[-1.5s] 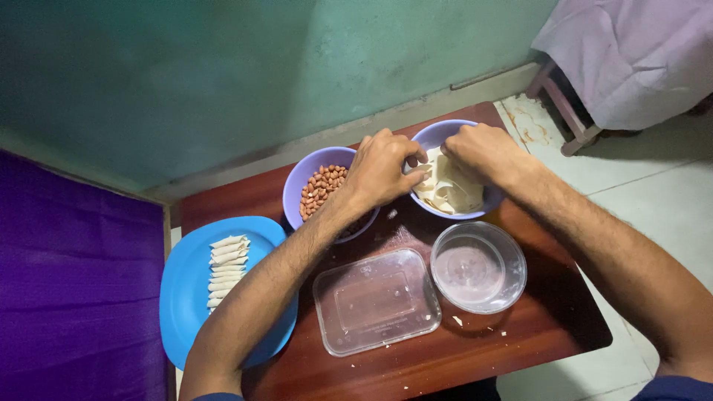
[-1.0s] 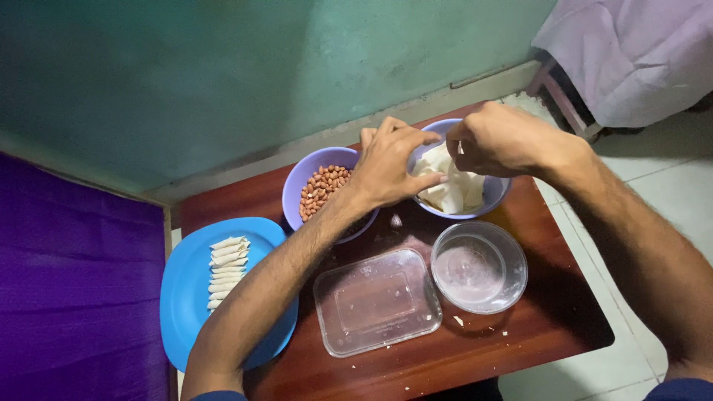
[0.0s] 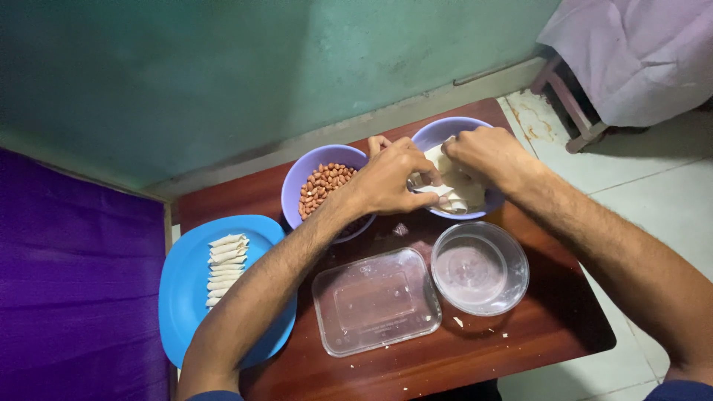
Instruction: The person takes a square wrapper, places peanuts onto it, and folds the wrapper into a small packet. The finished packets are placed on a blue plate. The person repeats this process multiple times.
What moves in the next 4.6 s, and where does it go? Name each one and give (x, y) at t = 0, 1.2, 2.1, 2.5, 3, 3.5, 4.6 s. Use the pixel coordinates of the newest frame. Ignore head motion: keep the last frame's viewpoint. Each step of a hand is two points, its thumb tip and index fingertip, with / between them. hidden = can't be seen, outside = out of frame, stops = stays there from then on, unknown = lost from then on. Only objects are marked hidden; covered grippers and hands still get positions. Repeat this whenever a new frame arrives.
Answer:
square dough wrapper: hidden hidden hidden hidden hidden (391, 221) (328, 300)
left hand: (436, 200)/(433, 186) (438, 201)/(434, 188) (438, 202)/(434, 188) (445, 204)/(441, 185) (450, 184)/(450, 112) (394, 213)/(385, 222) (321, 311)/(317, 302)
right hand: (469, 165)/(464, 157) (473, 161)/(469, 165) (471, 167)/(477, 175) (484, 163)/(485, 161) (498, 148)/(481, 153) (411, 233)/(412, 184) (330, 295)/(327, 300)

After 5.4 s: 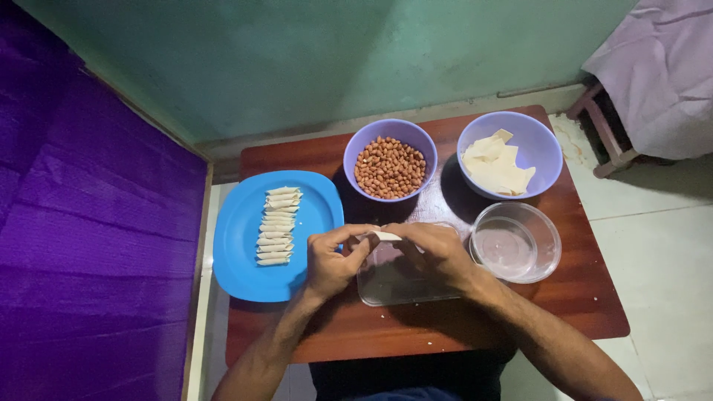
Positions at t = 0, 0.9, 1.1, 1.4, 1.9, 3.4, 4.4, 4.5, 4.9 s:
square dough wrapper: (385, 236) (380, 230) (381, 231) (381, 236) (383, 234) (380, 224) (395, 246) stops
left hand: (375, 237)/(377, 230) (376, 240)/(359, 207) (373, 236)/(360, 204) (375, 240)/(361, 207) (376, 245)/(360, 205) (382, 242)/(371, 211) (380, 274)/(375, 269) stops
right hand: (395, 239)/(383, 231) (391, 237)/(392, 201) (390, 241)/(390, 213) (389, 236)/(388, 231) (395, 224)/(389, 228) (386, 244)/(388, 217) (401, 258)/(394, 254) (402, 265)/(392, 254) (413, 262)/(391, 251)

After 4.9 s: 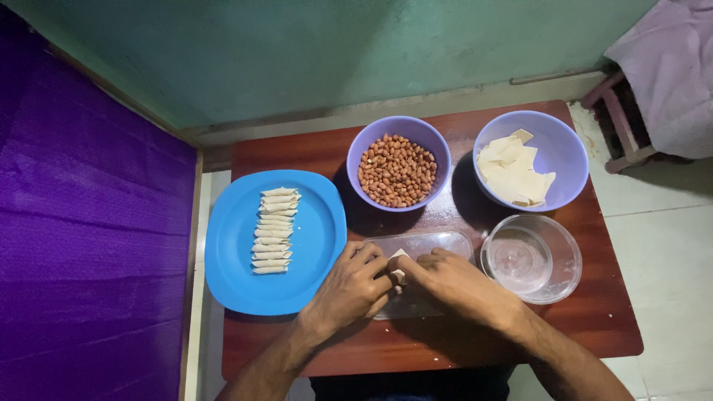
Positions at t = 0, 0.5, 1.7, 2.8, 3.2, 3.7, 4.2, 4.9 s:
left hand: (391, 287)/(382, 286) (384, 278)/(388, 285) (401, 287)/(384, 287) (401, 299)/(386, 283) (392, 287)/(380, 278) (377, 188)/(376, 167) (378, 174)/(379, 169) (380, 167)/(387, 150)
right hand: (422, 276)/(398, 265) (425, 282)/(408, 273) (415, 289)/(409, 280) (471, 170)/(423, 149) (394, 198)/(376, 161) (395, 146)/(406, 147) (404, 147)/(405, 149) (405, 153)/(411, 156)

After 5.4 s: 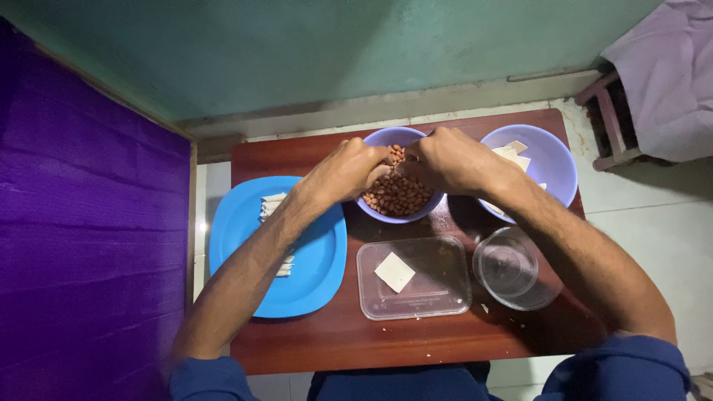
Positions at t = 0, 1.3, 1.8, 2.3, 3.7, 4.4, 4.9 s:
left hand: (387, 171)/(388, 162) (379, 169)/(388, 150) (385, 173)/(389, 154) (387, 171)/(397, 153) (383, 153)/(395, 145) (379, 175)/(382, 164) (380, 171)/(382, 167)
right hand: (410, 172)/(418, 169) (402, 173)/(406, 161) (406, 166)/(408, 169) (407, 174)/(421, 169) (418, 159)/(409, 156) (415, 162)/(407, 164) (423, 165)/(424, 167)

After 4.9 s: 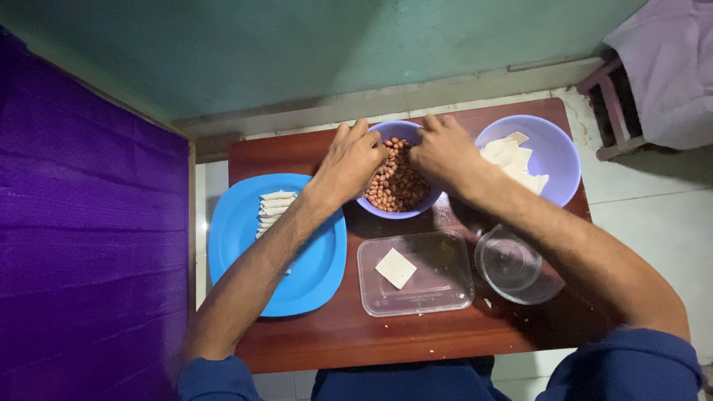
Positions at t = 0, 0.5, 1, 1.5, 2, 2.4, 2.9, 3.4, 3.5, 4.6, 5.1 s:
left hand: (378, 165)/(380, 161) (368, 152)/(371, 147) (366, 167)/(367, 163) (372, 200)/(368, 178) (378, 188)/(371, 176) (382, 170)/(383, 165) (383, 178)/(384, 168) (394, 198)/(396, 195) (395, 198)/(396, 194) (396, 171)/(389, 160) (399, 168)/(395, 161)
right hand: (421, 158)/(423, 160) (427, 167)/(420, 167) (414, 162)/(415, 161) (410, 170)/(407, 163) (413, 180)/(415, 176) (417, 170)/(414, 169) (418, 160)/(411, 153) (423, 158)/(419, 155) (423, 159)/(419, 156) (428, 149)/(425, 152) (411, 147)/(415, 147)

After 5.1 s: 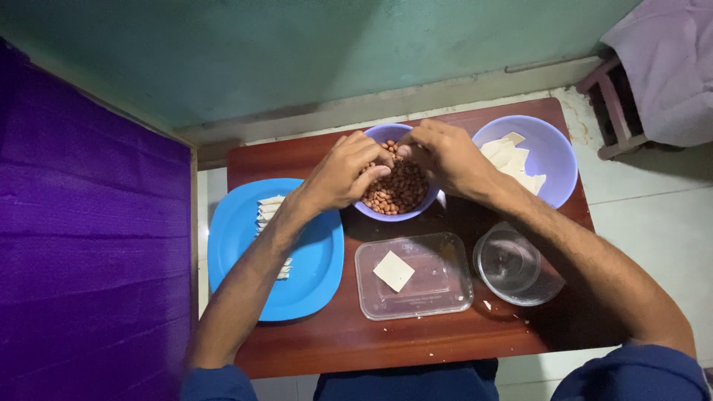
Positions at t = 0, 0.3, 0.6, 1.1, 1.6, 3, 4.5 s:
pinch of peanuts: hidden (384, 163) (377, 165) (390, 178) (408, 219) hidden hidden
left hand: (390, 171)/(387, 165) (384, 166)/(385, 146) (383, 172)/(374, 137) (389, 182)/(385, 167) (402, 301)/(399, 295) (392, 295)/(392, 292) (393, 292)/(392, 290)
right hand: (402, 150)/(407, 150) (397, 170)/(387, 155) (393, 170)/(382, 163) (399, 178)/(392, 170) (407, 221)/(404, 216) (407, 293)/(400, 286) (402, 288)/(398, 283)

